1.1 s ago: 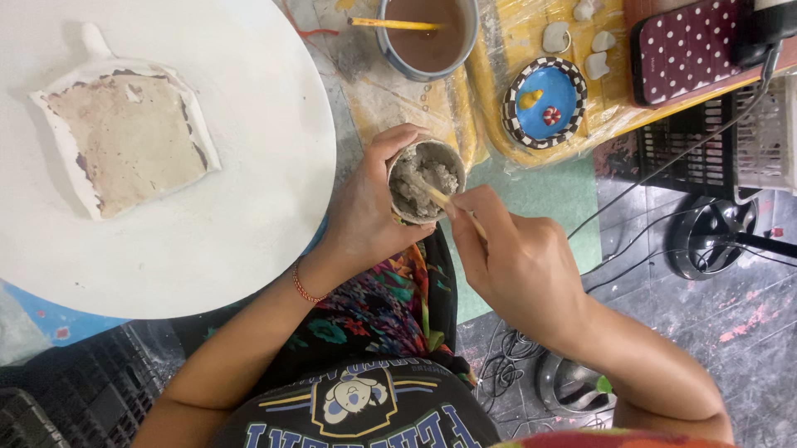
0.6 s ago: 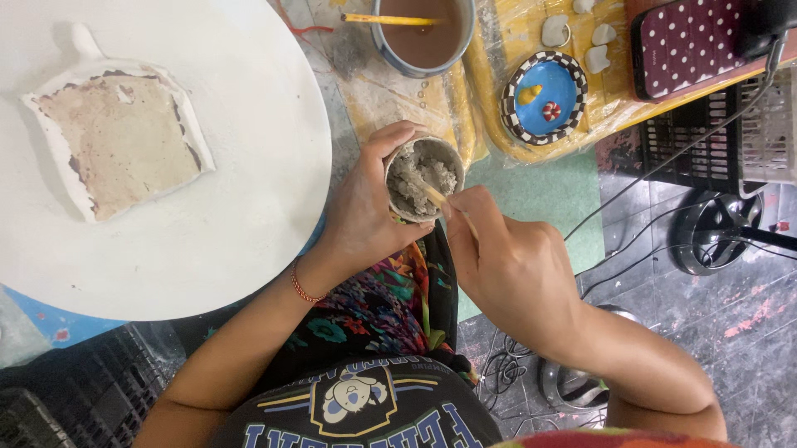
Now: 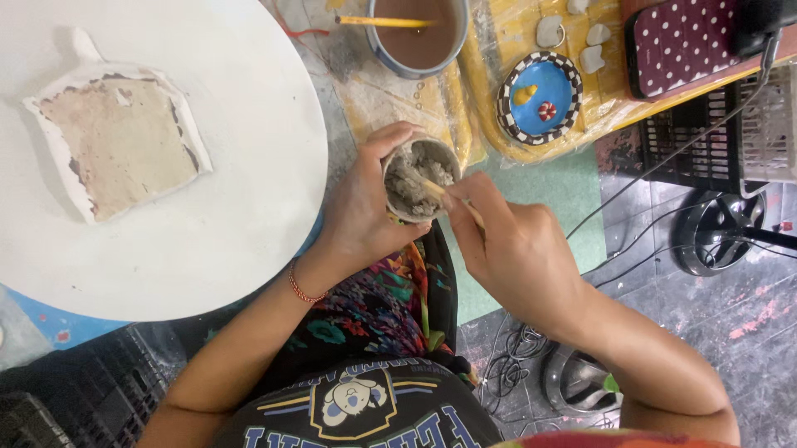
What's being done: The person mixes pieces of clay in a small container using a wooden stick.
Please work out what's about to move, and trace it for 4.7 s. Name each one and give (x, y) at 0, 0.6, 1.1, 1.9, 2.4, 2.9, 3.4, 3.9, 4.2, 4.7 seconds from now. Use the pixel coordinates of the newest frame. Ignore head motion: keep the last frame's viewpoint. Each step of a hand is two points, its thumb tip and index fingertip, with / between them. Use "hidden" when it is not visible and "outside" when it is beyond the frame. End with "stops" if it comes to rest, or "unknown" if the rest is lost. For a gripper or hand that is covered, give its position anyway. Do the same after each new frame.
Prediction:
wooden mixing stick: (443, 195) (448, 198) (437, 198) (427, 203) (440, 205) (424, 204) (423, 200) (445, 209) (437, 207) (435, 206)
right hand: (449, 209)/(460, 198) (458, 207)/(468, 200) (448, 208)/(463, 211) (432, 217)/(447, 215) (445, 214)/(457, 209) (431, 216)/(443, 224) (425, 206)/(439, 212) (453, 216)/(465, 222) (440, 211)/(449, 217) (439, 217)/(449, 211)

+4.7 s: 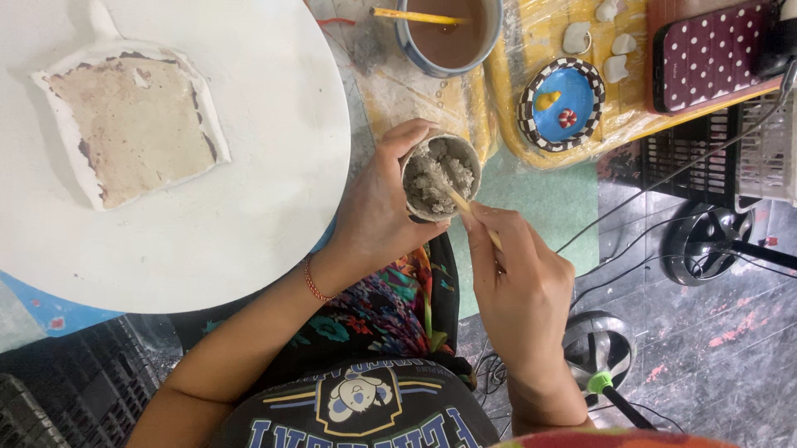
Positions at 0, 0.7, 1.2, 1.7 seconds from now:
wooden mixing stick: (464, 207) (453, 197) (485, 207) (473, 197)
right hand: (468, 218)/(479, 213) (457, 218)/(462, 200) (496, 225)/(508, 218) (481, 221)/(485, 204)

